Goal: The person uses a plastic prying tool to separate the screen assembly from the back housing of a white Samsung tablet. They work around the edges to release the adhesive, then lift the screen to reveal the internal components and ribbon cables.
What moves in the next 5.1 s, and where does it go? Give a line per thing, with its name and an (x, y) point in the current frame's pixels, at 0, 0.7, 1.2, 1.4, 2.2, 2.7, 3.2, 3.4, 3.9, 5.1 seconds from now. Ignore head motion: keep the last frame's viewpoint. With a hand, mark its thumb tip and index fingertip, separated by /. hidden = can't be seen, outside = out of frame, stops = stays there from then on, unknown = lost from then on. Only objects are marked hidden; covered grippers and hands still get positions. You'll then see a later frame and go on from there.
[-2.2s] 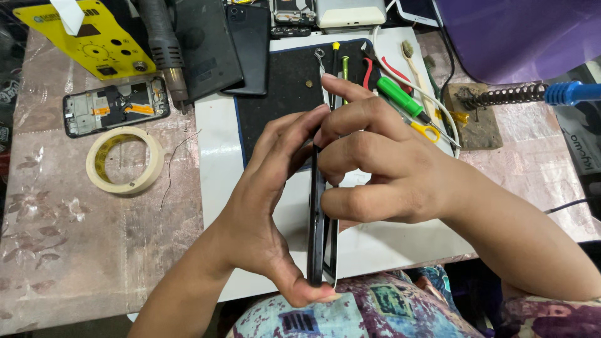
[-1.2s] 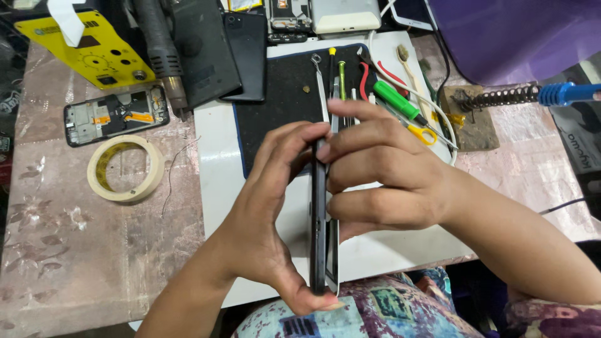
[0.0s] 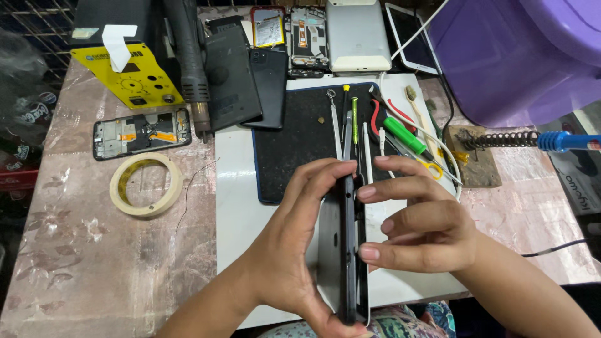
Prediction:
white Samsung tablet with black back housing: (347, 246) (358, 243) (354, 238) (356, 238) (350, 234) (351, 232) (350, 228) (355, 226) (356, 225) (351, 215)
left hand: (358, 331)/(343, 171) (372, 331)/(349, 169) (357, 322)/(354, 157) (360, 319)/(352, 164) (349, 321)/(352, 164) (334, 321)/(343, 160) (332, 315)/(343, 158) (332, 317)/(343, 158) (345, 324)/(344, 148) (332, 300)/(339, 152)
right hand: (367, 253)/(367, 256) (376, 255)/(382, 241) (364, 246)/(364, 245) (365, 243)/(370, 244) (373, 253)/(365, 241) (382, 250)/(369, 237) (392, 256)/(377, 247) (387, 247)/(383, 242) (385, 246)/(375, 244) (377, 224)/(383, 217)

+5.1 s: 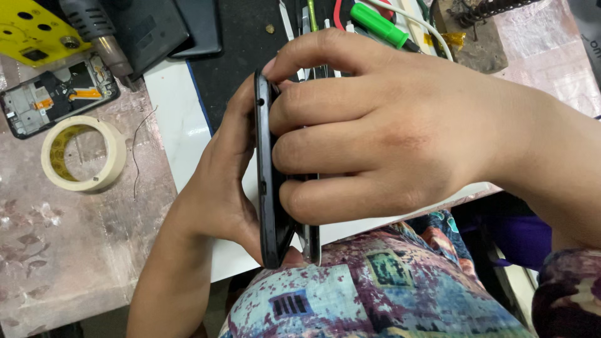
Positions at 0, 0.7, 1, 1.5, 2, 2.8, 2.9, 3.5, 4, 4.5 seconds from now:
white Samsung tablet with black back housing: (280, 174) (310, 242) (324, 233) (328, 235) (328, 236) (330, 240) (330, 240) (254, 191) (244, 121) (222, 106)
left hand: (287, 271)/(259, 78) (298, 322)/(303, 170) (335, 304)/(353, 302) (348, 310)/(365, 311) (337, 291)/(367, 291) (338, 302)/(353, 301) (332, 299)/(342, 297) (280, 172)/(224, 111) (275, 176)/(217, 55) (233, 148)/(208, 58)
right hand: (301, 191)/(310, 178) (351, 180)/(336, 129) (349, 195)/(342, 164) (364, 195)/(342, 189) (376, 234)/(349, 230) (364, 247)/(348, 237) (362, 241)/(344, 231) (332, 246)/(265, 107) (301, 213)/(253, 77) (315, 201)/(272, 52)

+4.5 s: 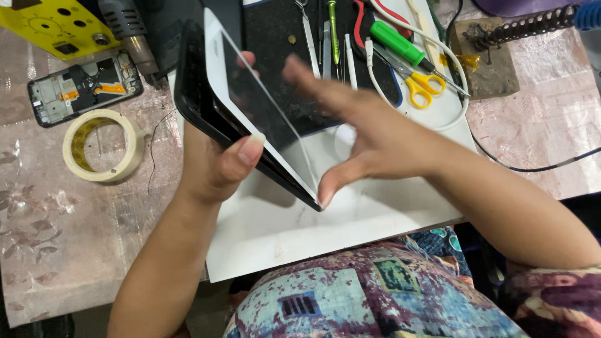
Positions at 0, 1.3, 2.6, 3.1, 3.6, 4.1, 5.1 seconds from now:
white Samsung tablet with black back housing: (246, 108) (210, 104) (213, 99) (217, 101) (217, 101) (217, 99) (209, 119)
round white plastic prying tool: (346, 141) (332, 157) (314, 169) (330, 174) (326, 180) (321, 182) (315, 216)
left hand: (254, 147)/(234, 63) (222, 142)/(193, 69) (238, 148)/(204, 79) (246, 153)/(192, 76) (246, 149)/(195, 76) (244, 143)/(198, 72) (168, 118)/(200, 78)
right hand: (326, 203)/(296, 61) (329, 170)/(324, 154) (322, 191)/(307, 169) (319, 192)/(311, 177) (329, 200)/(315, 179) (327, 203)/(313, 177) (337, 220)/(315, 200)

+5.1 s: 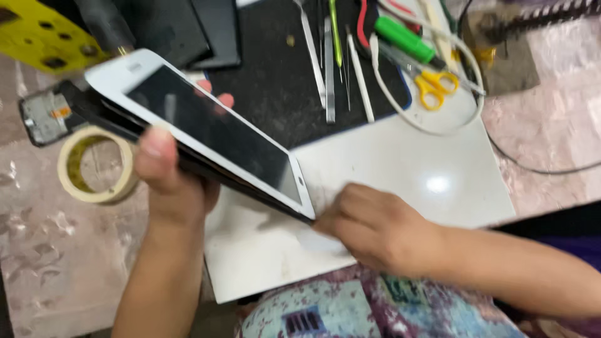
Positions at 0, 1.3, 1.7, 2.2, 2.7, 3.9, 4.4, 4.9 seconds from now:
white Samsung tablet with black back housing: (202, 131) (352, 254) (349, 250) (359, 253) (362, 255) (360, 250) stops
round white plastic prying tool: (321, 240) (423, 179) (402, 191) (408, 199) (410, 201) (389, 201) (392, 183) (394, 183)
left hand: (155, 137)/(190, 84) (327, 316)/(350, 322) (324, 313)/(347, 303) (330, 306)/(356, 320) (329, 301)/(352, 312) (332, 309)/(360, 304) (338, 316)/(372, 317) (339, 319)/(373, 317)
right hand: (345, 235)/(322, 216) (413, 195)/(405, 194) (389, 210)/(383, 203) (398, 222)/(389, 214) (402, 226)/(393, 214) (393, 188)/(368, 171) (399, 182)/(377, 169) (402, 177)/(377, 166)

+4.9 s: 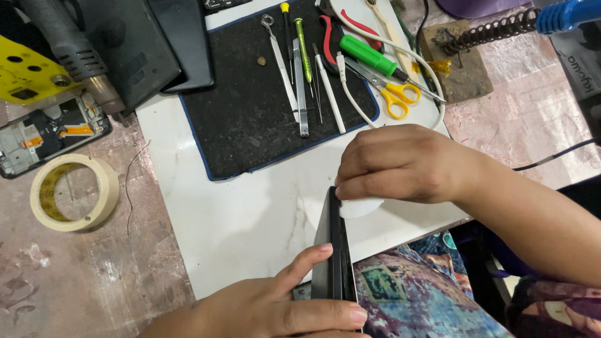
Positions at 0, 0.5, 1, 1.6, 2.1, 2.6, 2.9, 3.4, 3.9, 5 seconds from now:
white Samsung tablet with black back housing: (336, 268) (295, 271) (310, 277) (296, 262) (153, 272) (196, 151) (204, 151) (223, 148) (221, 148) (285, 215)
round white plastic prying tool: (360, 205) (345, 176) (351, 187) (340, 178) (352, 151) hidden hidden hidden hidden hidden
left hand: outside (264, 316)/(272, 269) (268, 320)/(287, 288) (238, 320)/(246, 299) (59, 320)/(64, 216) (175, 214)/(147, 99) (203, 214)/(156, 104) (233, 202)/(217, 144) (227, 200)/(218, 143) (299, 261)/(294, 294)
right hand: (366, 198)/(343, 190) (358, 172)/(334, 178) (373, 177)/(344, 190) (340, 197)/(316, 172) (359, 159)/(339, 124) (310, 212)/(262, 95) (307, 212)/(255, 96) (315, 221)/(254, 101) (313, 220)/(251, 103) (293, 158)/(285, 39)

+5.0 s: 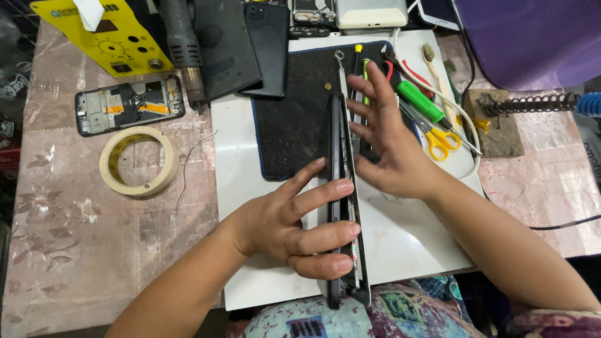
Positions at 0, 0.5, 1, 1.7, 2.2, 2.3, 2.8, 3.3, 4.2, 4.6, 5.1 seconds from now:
white Samsung tablet with black back housing: (345, 202) (346, 191) (349, 189) (324, 182) (335, 180) (332, 173) (295, 176) (301, 169) (314, 144) (298, 140) (228, 105)
left hand: (341, 250)/(351, 262) (338, 247)/(353, 267) (337, 190)/(334, 183) (330, 225)/(312, 126) (330, 246)/(302, 119) (329, 249)/(299, 117) (320, 259)/(308, 147) (311, 243)/(320, 188) (285, 178)/(315, 141) (276, 162)/(307, 138) (255, 154)/(257, 110)
right hand: (349, 163)/(372, 68) (350, 162)/(328, 101) (345, 165)/(329, 89) (329, 177)/(324, 78) (344, 207)/(332, 77) (340, 214)/(337, 76) (320, 226)/(323, 147) (339, 201)/(335, 127) (341, 135)/(334, 86) (342, 144)/(337, 53) (293, 104)/(261, 97)

